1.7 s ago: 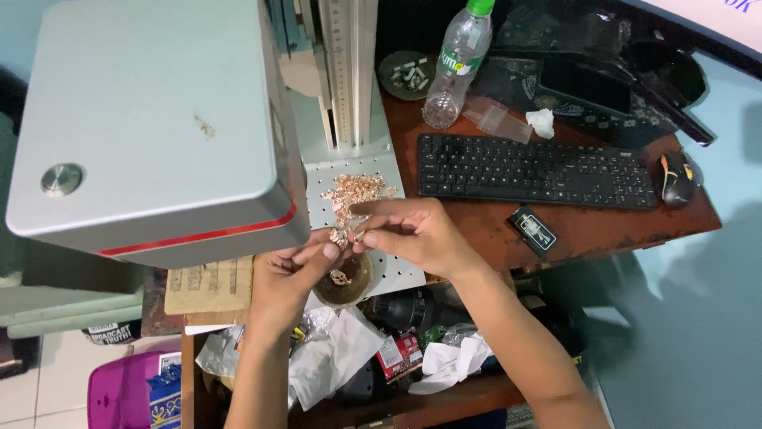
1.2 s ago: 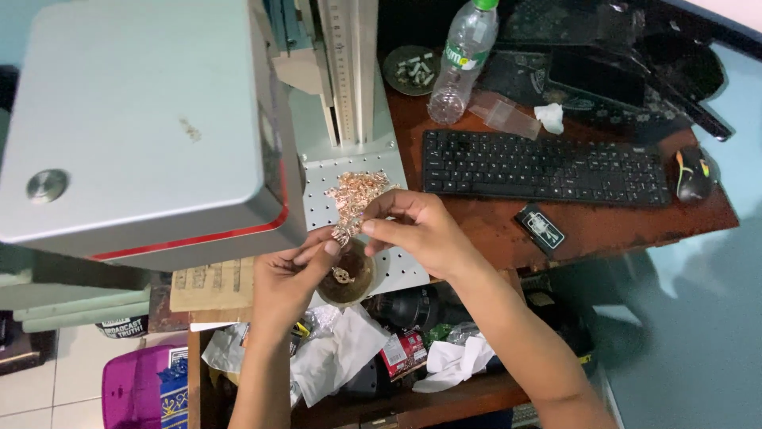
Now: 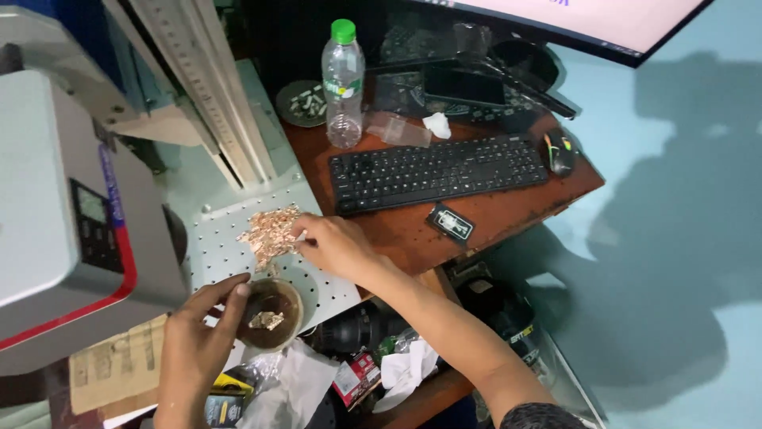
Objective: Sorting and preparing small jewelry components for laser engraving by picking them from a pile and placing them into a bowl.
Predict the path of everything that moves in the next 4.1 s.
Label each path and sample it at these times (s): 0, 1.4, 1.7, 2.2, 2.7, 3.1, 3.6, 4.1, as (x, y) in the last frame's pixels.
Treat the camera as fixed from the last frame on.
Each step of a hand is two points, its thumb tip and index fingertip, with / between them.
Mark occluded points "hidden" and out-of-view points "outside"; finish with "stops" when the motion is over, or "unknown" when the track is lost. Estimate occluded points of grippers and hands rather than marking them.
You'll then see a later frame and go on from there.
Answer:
small rose-gold jewelry piece: hidden (287, 243) (265, 284) (252, 287) stops
left hand: (242, 290)/(248, 278) (248, 289)/(253, 277) (265, 296)/(265, 284) (251, 298)/(258, 291) (247, 297)/(254, 291) stops
right hand: (296, 246)/(293, 237) (290, 253)/(284, 248) (269, 287)/(265, 281) (269, 282)/(261, 271) (272, 288)/(263, 281) (270, 285)/(253, 273) (264, 281)/(254, 268) (266, 274)/(261, 266)

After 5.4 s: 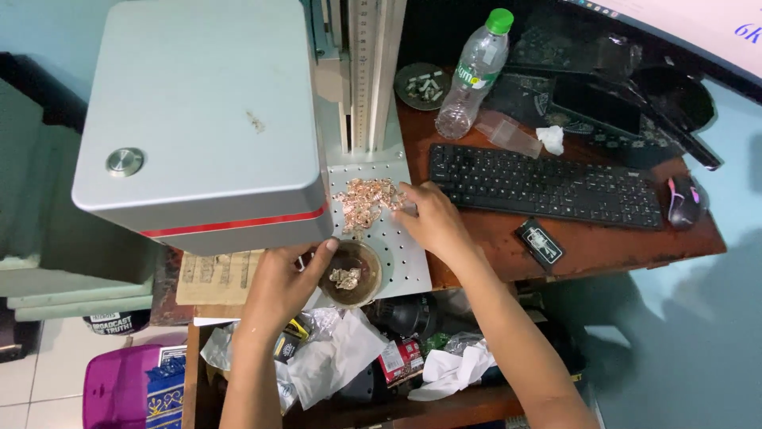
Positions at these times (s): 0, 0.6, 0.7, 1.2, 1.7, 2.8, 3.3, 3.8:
small rose-gold jewelry piece: hidden hidden hidden hidden (400, 207) (393, 208) (367, 237) (375, 267)
left hand: (331, 246)/(333, 255) (339, 247)/(339, 255) (339, 250)/(340, 255) (343, 249)/(346, 254) (345, 251)/(348, 254) (342, 249)/(345, 249) (374, 269)/(367, 243) (378, 272)/(379, 255)
right hand: (398, 213)/(401, 187) (401, 206)/(400, 196) (402, 205)/(401, 197) (413, 191)/(410, 186) (407, 210)/(403, 205) (401, 214)/(395, 210) (374, 246)/(370, 241) (375, 259)/(371, 253)

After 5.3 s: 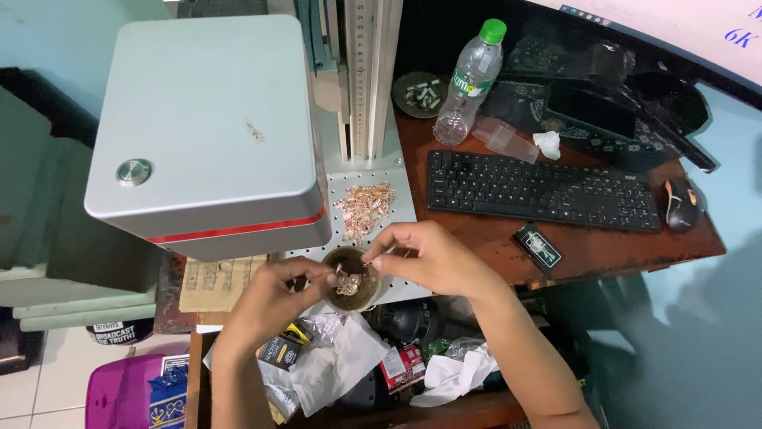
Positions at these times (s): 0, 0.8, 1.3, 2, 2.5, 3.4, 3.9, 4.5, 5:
small rose-gold jewelry piece: hidden hidden hidden (369, 221) (354, 242) (357, 252) (356, 243) (356, 250) (355, 252)
left hand: (336, 279)/(338, 274) (328, 254)/(332, 253) (330, 252)/(335, 257) (345, 258)/(343, 247) (359, 255)/(351, 243) (355, 259)/(352, 245) (334, 248)/(339, 238) (335, 250)/(338, 244) (339, 252)/(346, 246)
right hand: (375, 261)/(370, 254) (368, 235)/(356, 225) (370, 229)/(367, 219) (378, 221)/(372, 215) (361, 246)/(356, 237) (361, 251)/(357, 242) (368, 240)/(364, 235) (366, 247)/(362, 241) (365, 249)/(362, 244)

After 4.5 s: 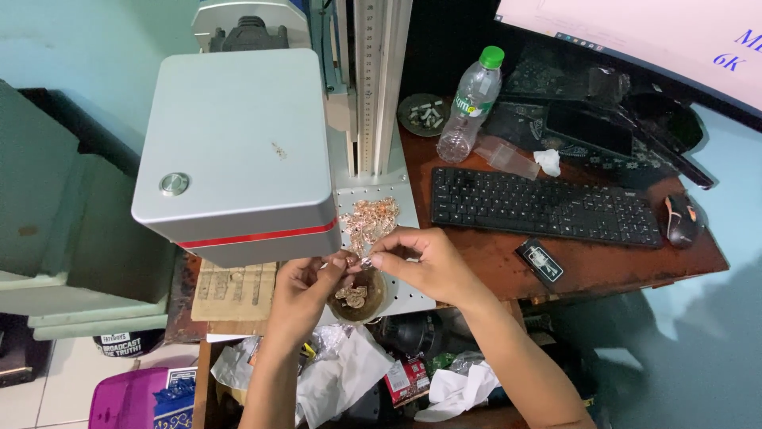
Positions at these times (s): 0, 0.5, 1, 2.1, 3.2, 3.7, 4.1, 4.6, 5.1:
small rose-gold jewelry piece: (362, 261) (361, 263) (370, 267) (371, 270) (360, 258) (361, 256) (357, 254) (359, 254) (358, 291)
left hand: (342, 261)/(345, 255) (346, 263)/(352, 257) (353, 272)/(360, 257) (366, 290)/(362, 250) (356, 276)/(341, 258) (354, 275)/(338, 257) (352, 271)/(336, 255) (348, 271)/(331, 254) (349, 295)/(359, 262)
right hand: (372, 258)/(369, 252) (371, 260)/(368, 255) (378, 261)/(375, 261) (377, 265)/(378, 270) (376, 266)/(367, 248) (378, 262)/(367, 243) (378, 259)/(371, 248) (378, 262)/(375, 247) (376, 268)/(369, 266)

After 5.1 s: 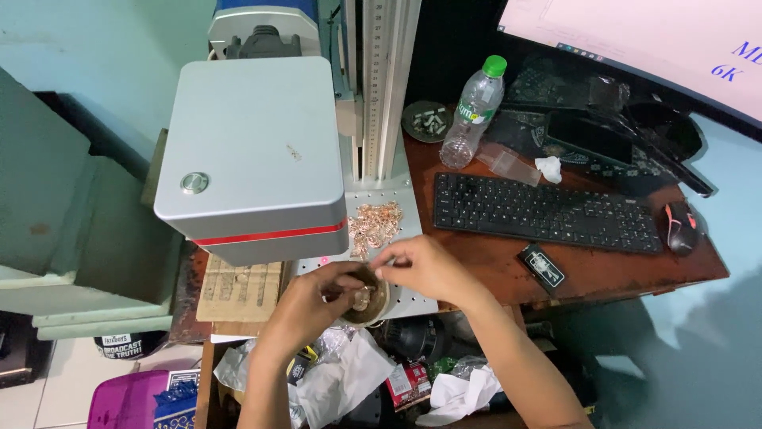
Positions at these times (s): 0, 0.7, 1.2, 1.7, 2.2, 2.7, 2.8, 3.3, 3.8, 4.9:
small rose-gold jewelry piece: hidden hidden (375, 239) (378, 242) (365, 254) (362, 251) (361, 250) (360, 252) (364, 253) (358, 294)
left hand: (353, 296)/(363, 265) (349, 268)/(352, 258) (354, 266)/(353, 255) (357, 268)/(346, 241) (365, 277)/(361, 253) (362, 262)/(357, 253) (357, 262)/(353, 251) (354, 265)/(348, 249) (362, 267)/(350, 255) (331, 251)/(332, 249)
right hand: (380, 271)/(373, 269) (376, 252)/(375, 237) (381, 254)/(378, 239) (383, 251)/(383, 239) (370, 265)/(370, 256) (372, 255)/(368, 259) (373, 256)/(369, 258) (370, 258)/(367, 255) (373, 257)/(372, 248) (362, 294)/(356, 288)

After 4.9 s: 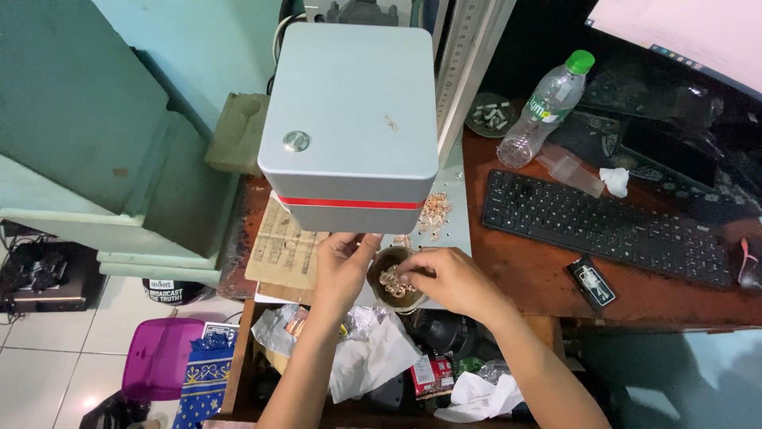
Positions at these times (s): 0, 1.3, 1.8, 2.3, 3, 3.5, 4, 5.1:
left hand: (380, 232)/(380, 229) outside unknown
right hand: (406, 278)/(400, 272) (395, 305)/(388, 294) (434, 384)/(435, 390) (437, 379)/(439, 375) (438, 352)/(434, 344) (433, 219)/(448, 198) (434, 221)/(433, 207) (429, 211)/(429, 204)

